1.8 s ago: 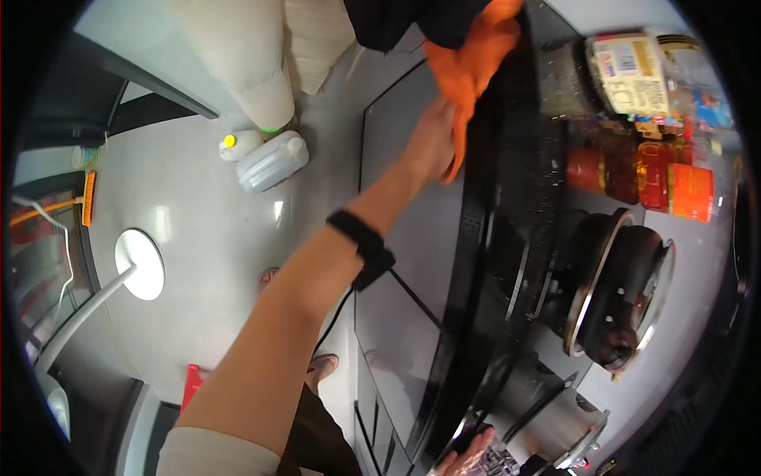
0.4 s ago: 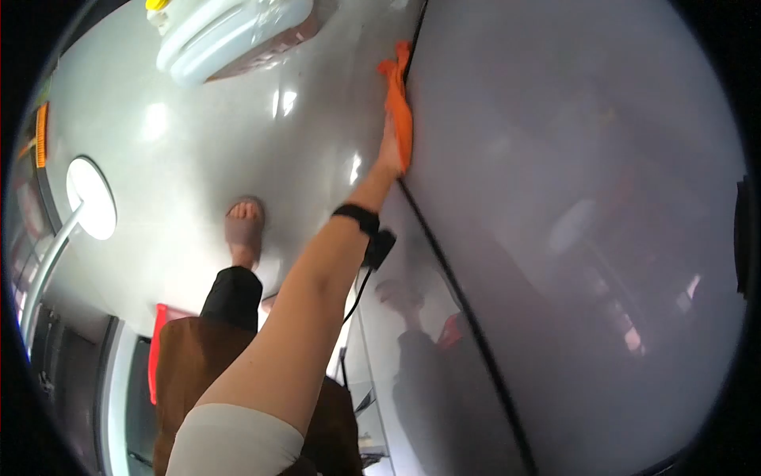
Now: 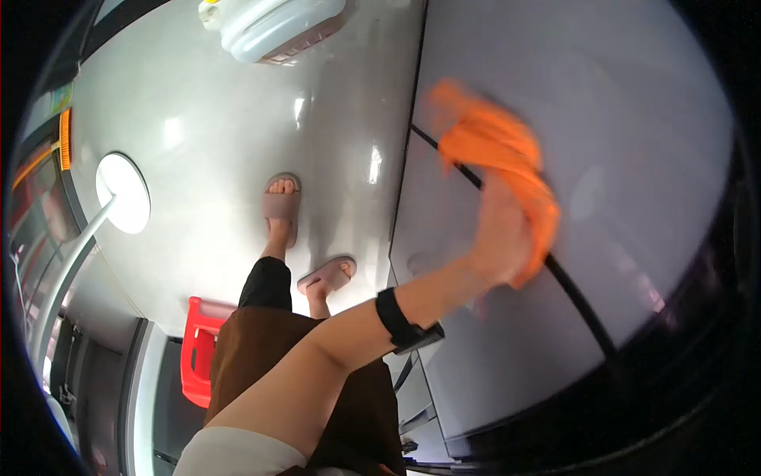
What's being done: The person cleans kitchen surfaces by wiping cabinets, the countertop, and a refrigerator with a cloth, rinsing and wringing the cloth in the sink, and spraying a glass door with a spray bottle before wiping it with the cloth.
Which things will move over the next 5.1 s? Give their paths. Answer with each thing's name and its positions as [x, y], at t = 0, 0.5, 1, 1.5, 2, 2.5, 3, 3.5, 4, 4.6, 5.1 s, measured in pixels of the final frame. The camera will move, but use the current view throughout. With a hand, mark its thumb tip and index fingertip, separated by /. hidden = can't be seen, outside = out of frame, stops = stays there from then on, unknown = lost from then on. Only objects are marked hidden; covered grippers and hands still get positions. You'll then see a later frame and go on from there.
orange cleaning cloth: [505, 161] [438, 249] [474, 241] [443, 152] [430, 369] [459, 443] [454, 453] [435, 438] [407, 433] [397, 412] [416, 385]
left hand: [528, 213]/[528, 183] [455, 289]/[458, 272] [466, 297]/[455, 262] [439, 158]/[441, 145] [453, 363]/[449, 343] [460, 466]/[477, 451] [453, 466]/[466, 460] [445, 452]/[450, 449] [418, 446]/[417, 438] [405, 422]/[405, 414] [419, 404]/[410, 395]
right hand: [559, 449]/[595, 429] outside/[584, 461] outside/[582, 469] [543, 458]/[579, 445] outside outside outside outside outside stops

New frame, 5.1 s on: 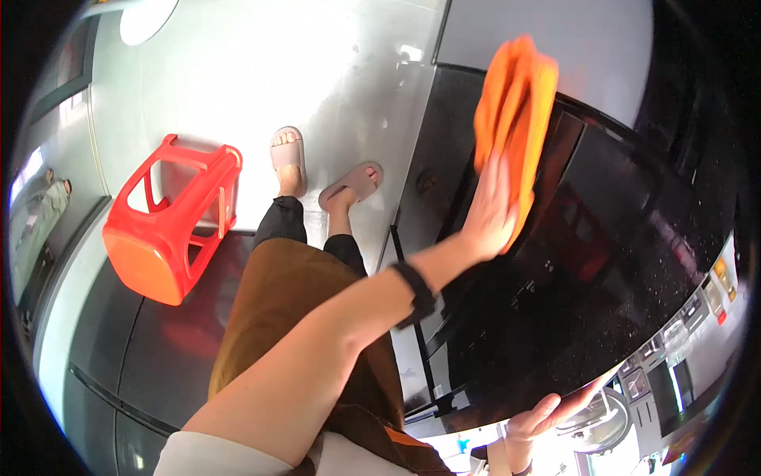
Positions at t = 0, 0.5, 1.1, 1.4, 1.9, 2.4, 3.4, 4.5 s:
orange cleaning cloth: [516, 125] [454, 156] [408, 229] [456, 71] [425, 102] [426, 106] [583, 108] [413, 344]
left hand: [514, 202]/[504, 156] [490, 177]/[470, 160] [426, 207]/[421, 203] [473, 84]/[454, 71] [422, 125]/[431, 122] [437, 105]/[433, 104] [619, 172]/[621, 165] [406, 371]/[413, 366]
right hand: [554, 396]/[601, 370] [528, 380]/[598, 363] [534, 325]/[582, 307] [536, 315]/[580, 298] [528, 286]/[570, 270] [525, 299]/[567, 285] [561, 403]/[611, 372] [550, 405]/[605, 379]

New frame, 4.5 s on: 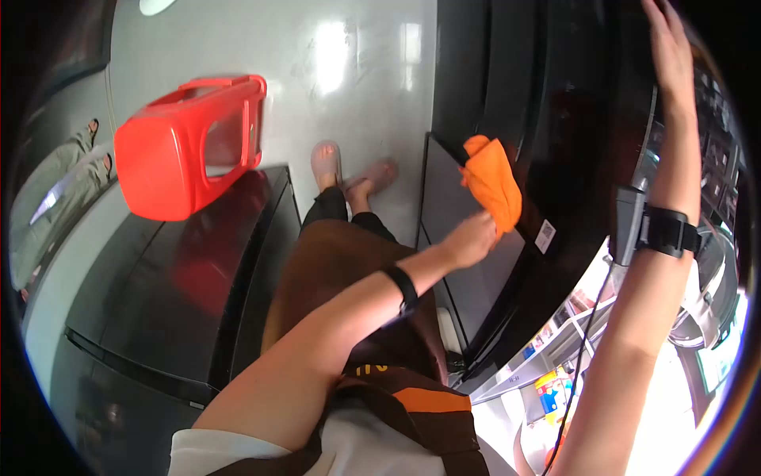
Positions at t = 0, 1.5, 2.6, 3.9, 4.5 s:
orange cleaning cloth: [493, 182] [441, 236] [496, 263] [463, 396] [511, 388]
left hand: [494, 230]/[500, 223] [295, 111]/[300, 108] [394, 110]/[391, 99] [568, 353]/[568, 341] [560, 386]/[559, 385]

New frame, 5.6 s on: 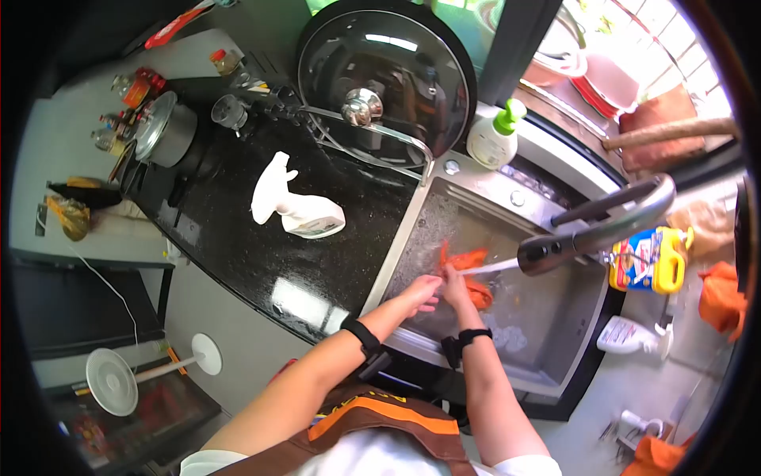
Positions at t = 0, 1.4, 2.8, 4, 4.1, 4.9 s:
orange cleaning cloth: [466, 274] [478, 304] [467, 297] [257, 303] [212, 273] [189, 197]
left hand: [443, 277]/[441, 278] [475, 276]/[493, 294] [468, 327]/[466, 327] [214, 282]/[222, 271] [165, 260]/[169, 242] [152, 235]/[158, 233]
right hand: [451, 263]/[449, 264] [581, 255]/[606, 247] [459, 287]/[463, 298] [338, 342]/[347, 338] [282, 292]/[289, 292] [181, 214]/[178, 200]

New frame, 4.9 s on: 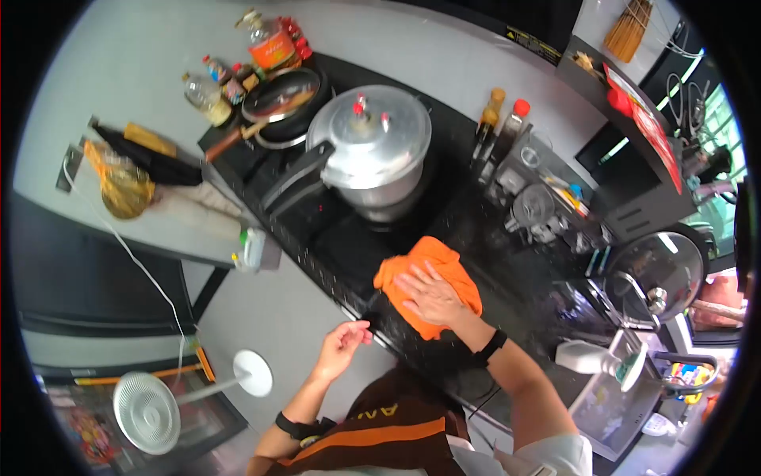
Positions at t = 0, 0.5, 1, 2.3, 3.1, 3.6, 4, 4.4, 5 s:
orange cleaning cloth: [429, 283] [461, 165] [300, 221] [467, 269] [537, 453] outside outside outside hidden
left hand: [363, 330]/[369, 324] [348, 289]/[357, 284] [261, 281]/[270, 277] [305, 300]/[316, 300] [478, 434]/[482, 434] outside outside outside unknown
right hand: [407, 301]/[399, 276] [443, 148]/[453, 133] [276, 228]/[277, 204] [453, 251]/[470, 234] [536, 443]/[546, 456] outside unknown

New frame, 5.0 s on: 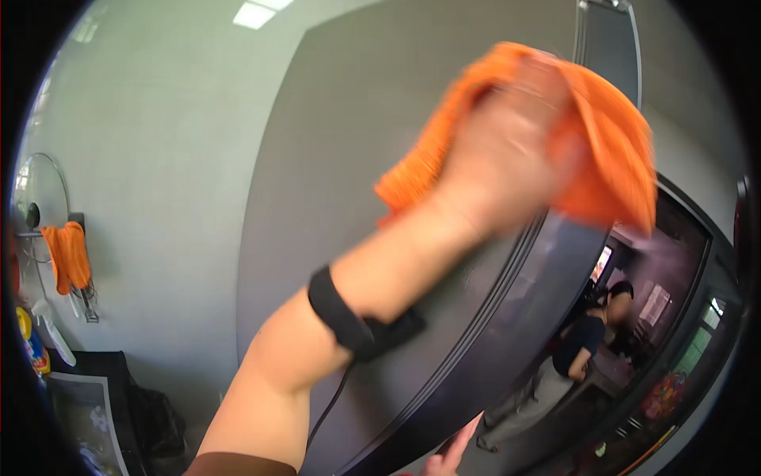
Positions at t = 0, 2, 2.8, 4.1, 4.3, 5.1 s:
orange cleaning cloth: [535, 137] outside [279, 445] [255, 431] [286, 473] [352, 468]
left hand: [540, 150]/[544, 84] outside/[316, 465] [283, 447]/[276, 438] [262, 435]/[264, 431] [281, 468]/[284, 463] outside/[370, 465]
right hand: [437, 458]/[476, 414] [437, 464]/[449, 452] unknown

